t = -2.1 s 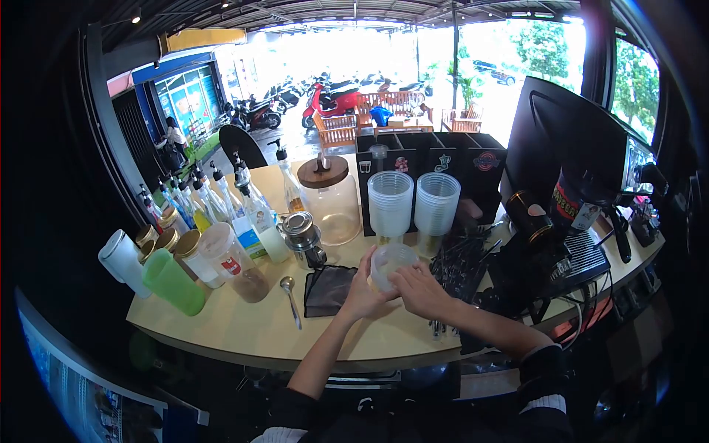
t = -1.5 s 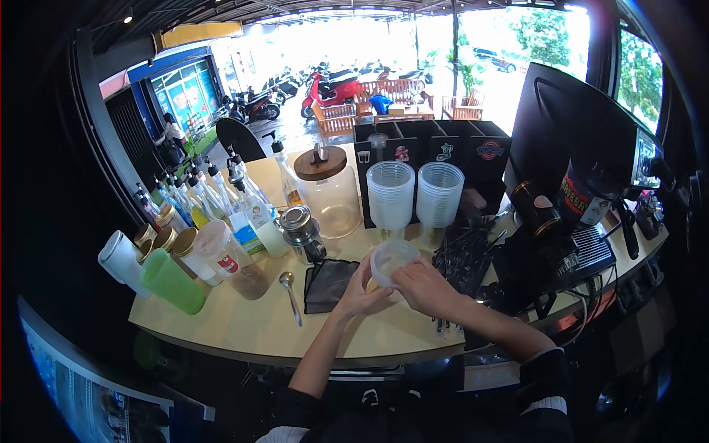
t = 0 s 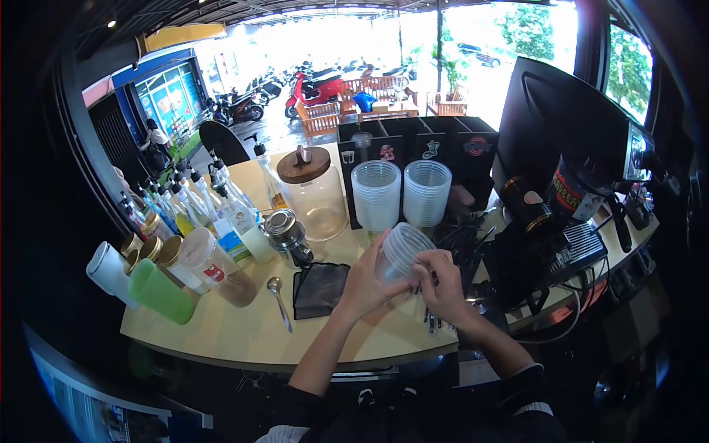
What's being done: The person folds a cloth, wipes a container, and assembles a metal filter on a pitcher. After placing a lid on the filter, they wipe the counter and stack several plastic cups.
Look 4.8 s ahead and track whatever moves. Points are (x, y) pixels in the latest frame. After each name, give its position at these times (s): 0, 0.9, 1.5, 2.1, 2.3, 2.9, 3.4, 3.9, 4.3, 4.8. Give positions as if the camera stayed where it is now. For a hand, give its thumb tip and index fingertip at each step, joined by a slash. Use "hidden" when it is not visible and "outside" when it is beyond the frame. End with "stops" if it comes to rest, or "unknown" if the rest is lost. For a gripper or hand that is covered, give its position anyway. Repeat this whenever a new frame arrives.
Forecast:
short stack of clear plastic cups: (403, 254) (415, 251) (382, 239) (348, 106) (352, 109) (359, 128) (359, 129) (359, 131) hidden hidden
single clear plastic cup: hidden hidden (382, 290) (334, 271) (315, 268) (312, 253) (317, 199) (342, 107) (359, 112) (359, 127)
left hand: (414, 279)/(388, 227) (414, 293)/(386, 228) (401, 278)/(375, 242) (350, 264)/(311, 222) (330, 262)/(291, 223) (318, 242)/(290, 217) (285, 195)/(297, 183) (306, 193)/(299, 184) (309, 214)/(293, 195) (314, 219)/(299, 200)
right hand: (414, 268)/(416, 260) (448, 222)/(441, 206) (405, 238)/(397, 210) (339, 94)/(360, 61) (337, 99)/(345, 68) (351, 132)/(355, 108) (336, 123)/(345, 121) (350, 109)/(373, 79) (346, 104)/(349, 80) (352, 133)/(353, 110)

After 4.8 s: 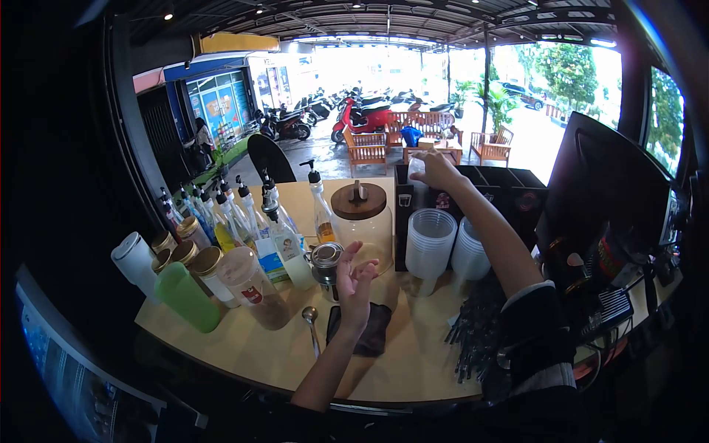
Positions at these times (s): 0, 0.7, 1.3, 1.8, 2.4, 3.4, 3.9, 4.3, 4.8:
tall stack of printed plastic cups: (429, 247) (429, 247) (428, 252) (416, 296) (416, 303) (413, 309) stops
few nested cups with yellow print: hidden hidden hidden hidden hidden (445, 259) (436, 262) (437, 262) (437, 238)
left hand: (369, 263)/(355, 240) (364, 293)/(354, 268) (405, 302)/(397, 278) (426, 316)/(389, 268) (422, 315)/(407, 270) (432, 304)/(388, 244) (416, 301)/(384, 239) (419, 298)/(390, 239) (429, 261)/(380, 197)
right hand: (410, 176)/(413, 152) (415, 175)/(417, 144) (427, 258)/(436, 240) (426, 311)/(422, 299) (432, 317)/(432, 309) (487, 265)/(484, 256) (495, 275)/(480, 262) (491, 274)/(476, 262) (486, 260)/(479, 239)

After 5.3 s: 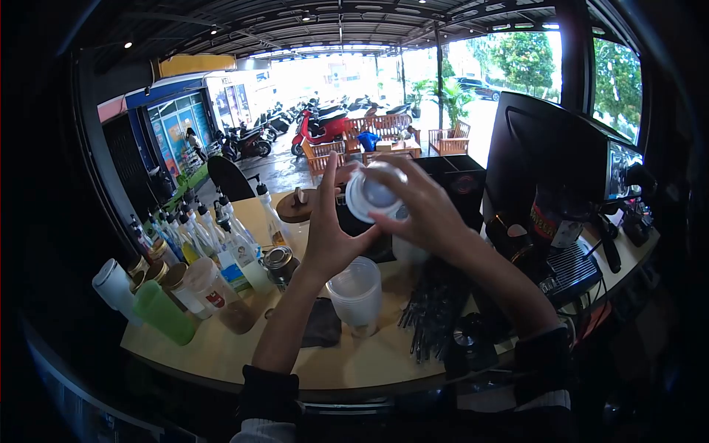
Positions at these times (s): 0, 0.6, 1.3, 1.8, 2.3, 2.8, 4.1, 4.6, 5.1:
few nested cups with yellow print: (376, 193) (393, 152) (385, 178) (389, 178) stops
left hand: (383, 224)/(334, 152) (347, 253)/(329, 212) (331, 258)/(316, 223) (341, 288)/(321, 250) (363, 307)/(343, 261) (364, 309)/(345, 264) (343, 285)/(318, 242) (349, 284)/(325, 242) (346, 276)/(324, 236)
right hand: (376, 215)/(362, 169) (385, 144)/(390, 122) (383, 181)/(390, 169) (362, 206)/(367, 200) (369, 306)/(361, 294) (367, 308)/(361, 294) (393, 251)/(377, 245) (391, 253)/(377, 246) (385, 260)/(374, 247)

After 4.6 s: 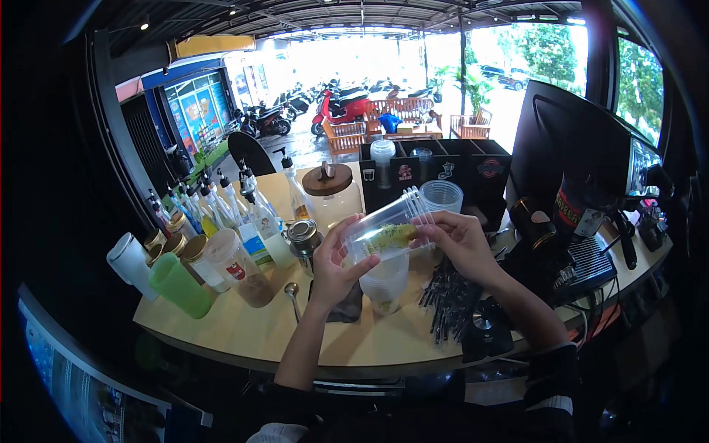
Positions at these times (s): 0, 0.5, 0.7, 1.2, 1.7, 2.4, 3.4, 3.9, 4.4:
few nested cups with yellow print: (388, 229) (385, 228) (381, 221) (387, 183) (419, 174) (461, 133) (453, 150) (457, 155) (457, 155)
left hand: (379, 257)/(356, 214) (376, 248)/(355, 207) (368, 234)/(348, 206) (387, 192)/(354, 158) (424, 199)/(399, 145) (432, 253)/(429, 235) (431, 247)/(429, 228) (351, 225)/(342, 204) (391, 288)/(366, 228)
right hand: (425, 226)/(410, 219) (418, 233)/(407, 220) (415, 235)/(405, 218) (434, 196)/(448, 161) (413, 187)/(419, 142) (457, 125)/(456, 105) (445, 145)/(454, 139) (397, 255)/(396, 246) (397, 281)/(392, 274)

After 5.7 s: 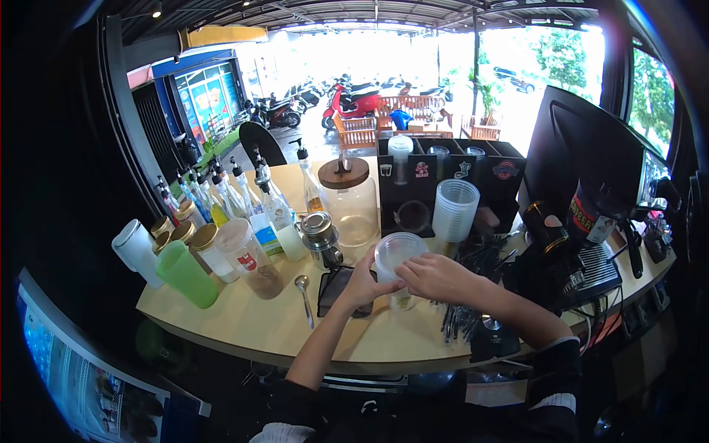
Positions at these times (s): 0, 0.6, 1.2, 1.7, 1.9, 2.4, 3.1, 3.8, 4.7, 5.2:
few nested cups with yellow print: hidden (413, 212) (415, 230) (415, 231) (414, 229) (418, 228) (424, 231) (426, 232) (432, 198) (458, 160)
left hand: (404, 284)/(392, 242) (403, 262)/(373, 211) (399, 269)/(376, 214) (398, 267)/(375, 213) (397, 262)/(375, 209) (400, 257)/(380, 206) (405, 259)/(390, 211) (406, 260)/(392, 214) (428, 208)/(379, 148) (452, 208)/(414, 142)
right hand: (410, 283)/(407, 271) (450, 218)/(446, 200) (464, 233)/(450, 221) (463, 235)/(450, 226) (461, 237)/(449, 226) (462, 237)/(450, 226) (469, 240)/(458, 227) (466, 249)/(459, 232) (477, 213)/(494, 181) (455, 168)/(464, 129)

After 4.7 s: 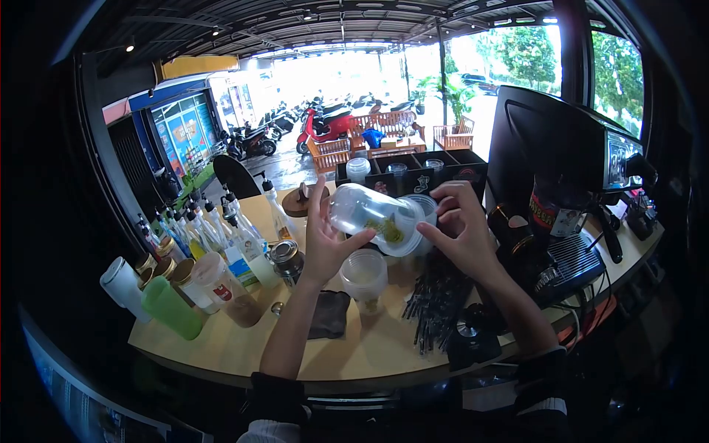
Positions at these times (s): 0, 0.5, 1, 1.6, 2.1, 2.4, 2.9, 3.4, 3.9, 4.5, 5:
few nested cups with yellow print: (374, 218) (399, 176) (434, 144) (431, 161) stops
few nested cups with yellow print: hidden hidden hidden hidden hidden hidden hidden (363, 262) (360, 244) (366, 247) (370, 248)
left hand: (371, 228)/(323, 176) (398, 225)/(351, 167) (406, 271)/(399, 246) (404, 271)/(397, 246) (356, 233)/(353, 215) (332, 253)/(325, 235) (374, 289)/(348, 246) (373, 290)/(354, 251) (357, 275)/(332, 234) (353, 271)/(335, 235) (357, 269)/(339, 233)
right hand: (420, 227)/(434, 193) (397, 186)/(401, 146) (427, 134)/(433, 114) (424, 168)/(427, 151) (400, 151)/(402, 140) (371, 267)/(367, 254) (372, 287)/(374, 281) (363, 281)/(366, 268) (385, 233)/(380, 233) (397, 239)/(386, 237) (399, 242)/(391, 243)

